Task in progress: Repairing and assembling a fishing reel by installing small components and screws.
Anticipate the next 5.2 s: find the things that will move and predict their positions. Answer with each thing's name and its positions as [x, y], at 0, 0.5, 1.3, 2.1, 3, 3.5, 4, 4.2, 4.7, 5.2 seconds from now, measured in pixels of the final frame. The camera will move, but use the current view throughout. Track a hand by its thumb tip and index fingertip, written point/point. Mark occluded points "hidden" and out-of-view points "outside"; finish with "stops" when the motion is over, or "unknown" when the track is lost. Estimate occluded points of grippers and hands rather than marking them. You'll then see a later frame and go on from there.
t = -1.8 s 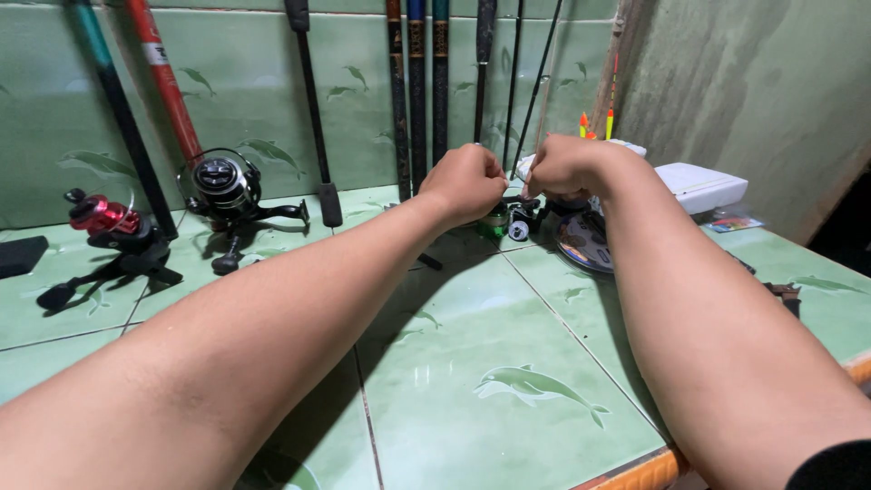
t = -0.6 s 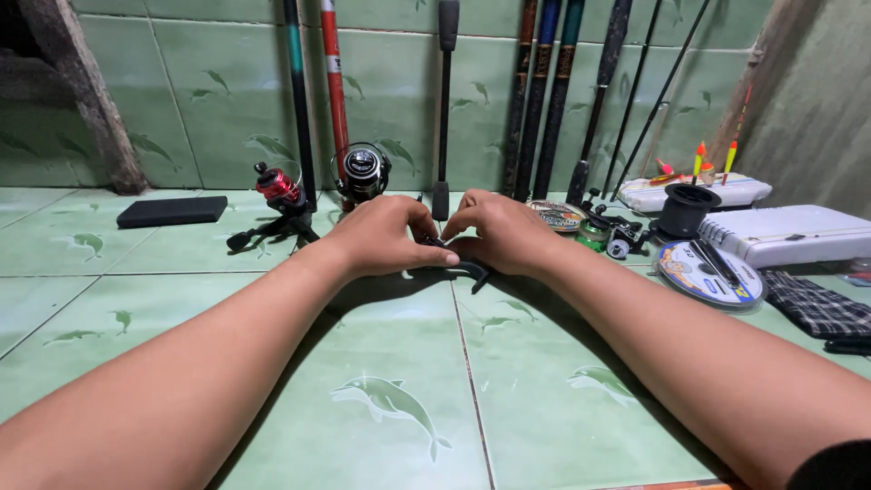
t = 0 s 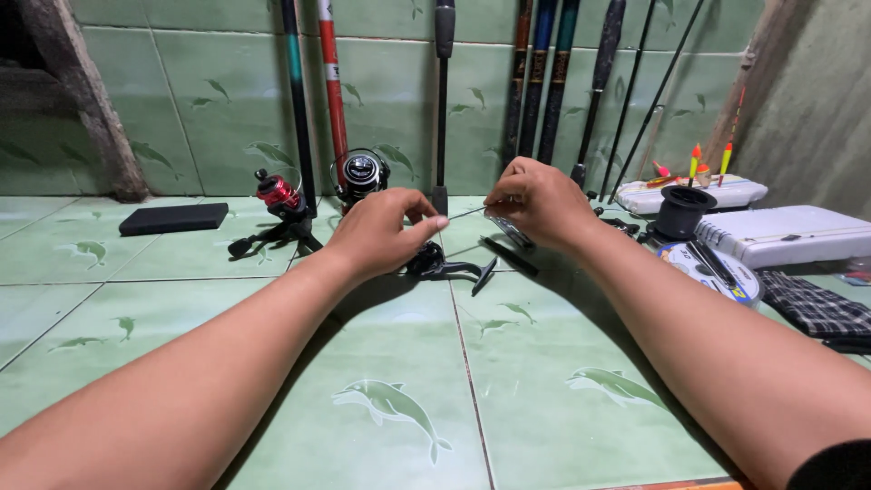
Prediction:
thin metal reel shaft: [465, 214] [457, 209] [640, 202] [666, 262] [622, 265] stops
black reel body with foot: [438, 264] [438, 264] [438, 264] [438, 264] [438, 264] [426, 254] [423, 250] [417, 245] [413, 224] [414, 213]
black reel side cover: hidden hidden [410, 246] [410, 246] hidden hidden hidden [389, 213] [369, 200] [366, 192]
left hand: [436, 223]/[430, 222] [426, 217]/[426, 216] [603, 217]/[595, 226] [622, 256]/[617, 262] [456, 198]/[459, 198] [387, 260]/[388, 250] [409, 240]/[417, 225] [385, 223]/[395, 211] [400, 203]/[385, 207] [393, 192]/[381, 200]
right hand: [493, 211]/[497, 207] [486, 207]/[492, 200] [666, 196]/[678, 196] [692, 254]/[705, 256] [515, 230]/[515, 237] [462, 255]/[455, 254] [450, 255]/[439, 249] [447, 255]/[442, 247] [438, 241]/[438, 228] [442, 228]/[444, 218]

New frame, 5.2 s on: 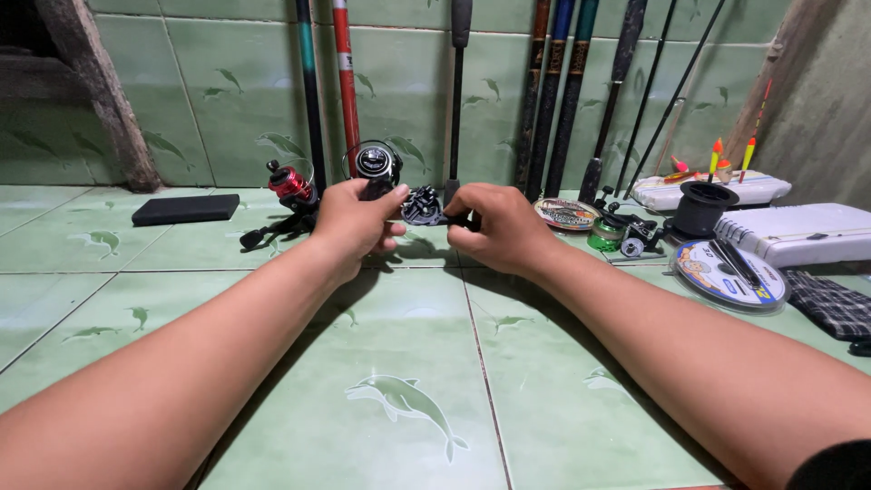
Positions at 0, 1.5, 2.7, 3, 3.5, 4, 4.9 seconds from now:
black reel body with foot: [425, 210] [426, 211] [438, 200] [440, 203] [441, 199] [439, 203] [436, 216]
black reel side cover: [377, 188] [419, 205] [433, 197] [435, 200] [437, 197] [435, 201] [430, 213]
left hand: [404, 189]/[391, 197] [436, 225]/[423, 180] [428, 216]/[427, 189] [421, 207]/[425, 187] [422, 201]/[427, 182] [430, 214]/[428, 191] [436, 198]/[425, 207]

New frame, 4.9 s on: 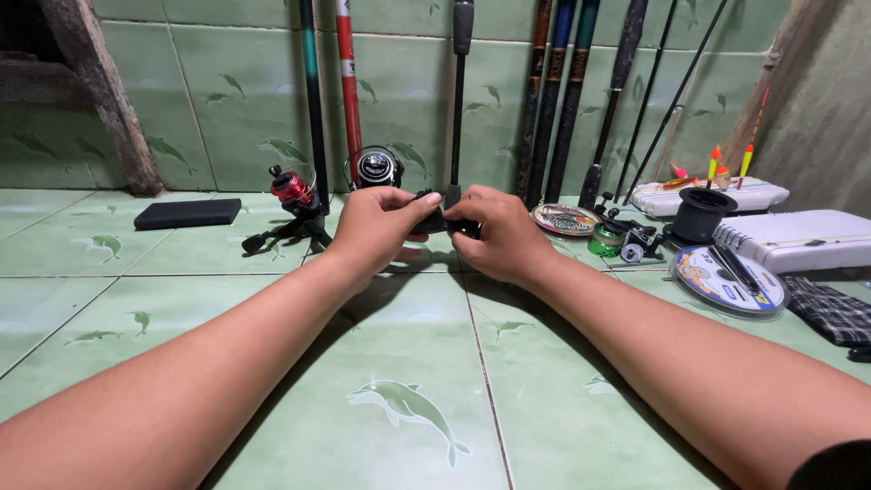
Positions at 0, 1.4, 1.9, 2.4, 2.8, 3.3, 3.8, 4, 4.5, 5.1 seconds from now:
black reel body with foot: [437, 218] [443, 209] [442, 207] [447, 200] [447, 203] [442, 206] [441, 208] [438, 208] [444, 202] [444, 195]
black reel side cover: [431, 215] [440, 205] [439, 203] [444, 196] [445, 199] [435, 203] [437, 208] [433, 203] [440, 199] [440, 192]
left hand: [437, 200]/[426, 208] [435, 211]/[428, 207] [436, 206]/[427, 206] [416, 186]/[419, 193] [434, 210]/[440, 187] [428, 217]/[432, 196] [426, 214]/[417, 194] [420, 213]/[411, 189] [431, 216]/[433, 184] [430, 210]/[426, 188]
right hand: [462, 234]/[449, 223] [463, 209]/[460, 229] [467, 220]/[457, 228] [460, 219]/[458, 233] [459, 226]/[469, 245] [457, 218]/[450, 206] [456, 219]/[451, 203] [455, 224]/[456, 205] [456, 219]/[461, 212] [460, 212]/[455, 206]

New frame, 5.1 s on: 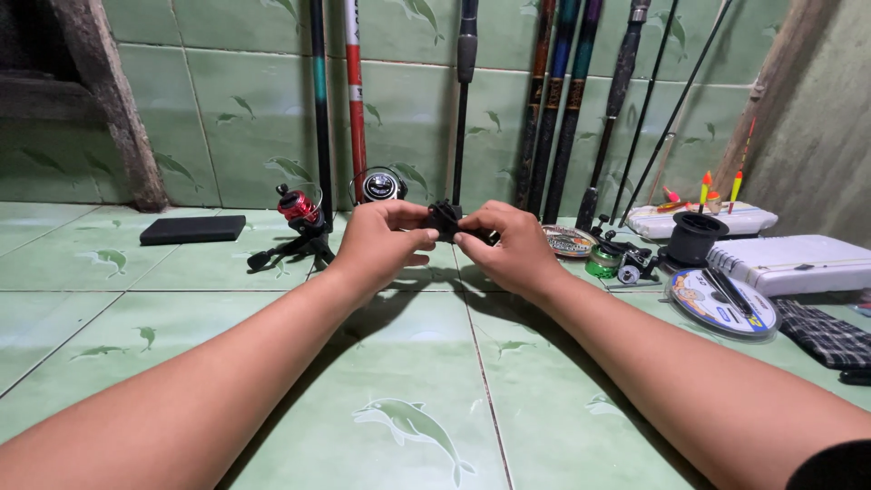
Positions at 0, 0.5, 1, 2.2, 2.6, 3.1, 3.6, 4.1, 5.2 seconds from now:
black reel body with foot: [446, 220] [501, 216] [636, 174] hidden hidden [608, 251] stops
black reel side cover: [442, 218] [482, 212] [600, 166] hidden hidden [573, 234] [573, 234] [573, 234] hidden
black and silver spinning reel: [380, 186] [380, 186] [380, 186] [380, 186] [380, 186] [380, 186] [403, 213] [446, 215] [484, 203]
left hand: [432, 235]/[429, 213] [478, 227]/[467, 210] [587, 168]/[576, 169] [559, 241]/[565, 243] [514, 227]/[527, 226] [385, 248]/[385, 250] [392, 269]/[384, 276] [416, 228]/[402, 236] [425, 214]/[414, 227]
right hand: [461, 236]/[456, 230] [514, 231]/[503, 224] [633, 203]/[626, 183] [596, 224]/[608, 232] [561, 200]/[556, 212] [440, 244]/[433, 226] [455, 255]/[449, 251] [491, 232]/[477, 225] [538, 206]/[548, 241]

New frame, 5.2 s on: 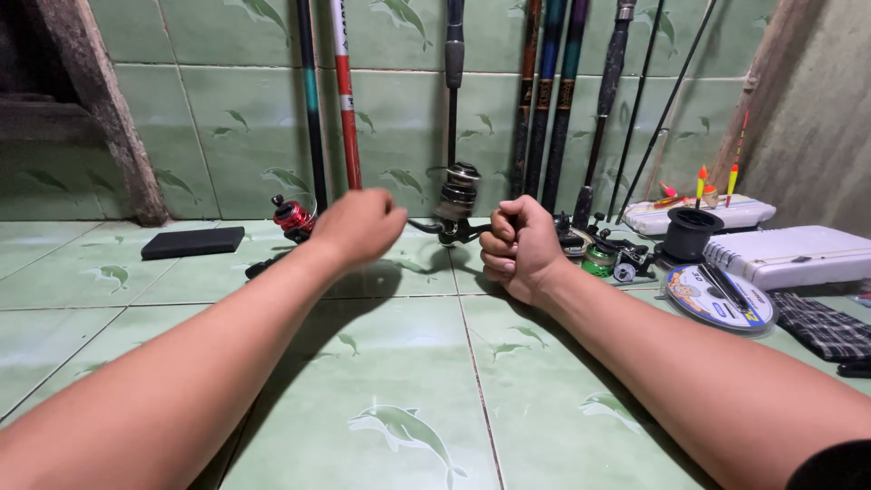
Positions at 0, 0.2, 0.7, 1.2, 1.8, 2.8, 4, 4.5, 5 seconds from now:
black and silver spinning reel: [457, 201] [464, 200] [456, 201] [456, 202] [456, 200] [453, 204] [449, 193] [439, 203] [444, 194]
left hand: [397, 214]/[389, 228] [439, 274]/[436, 280] [424, 288]/[407, 292] [431, 285]/[417, 289] [446, 258]/[443, 263] [389, 231]/[382, 237] [361, 186]/[367, 201] [364, 189]/[378, 191] [363, 191]/[372, 193]

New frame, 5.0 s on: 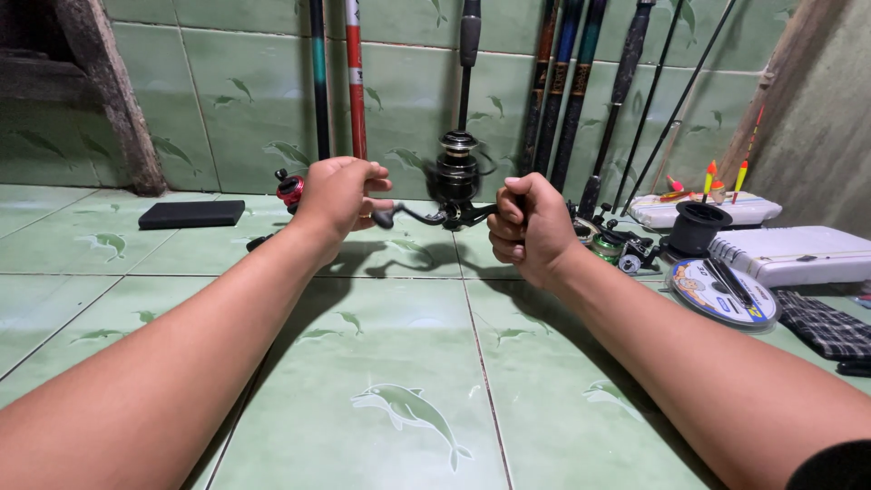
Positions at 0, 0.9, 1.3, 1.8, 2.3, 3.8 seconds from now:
left hand: [377, 169]/[384, 171] [452, 221]/[448, 230] [408, 244]/[403, 253] [431, 263]/[411, 288] [450, 206]/[441, 223] [373, 112]/[402, 165]

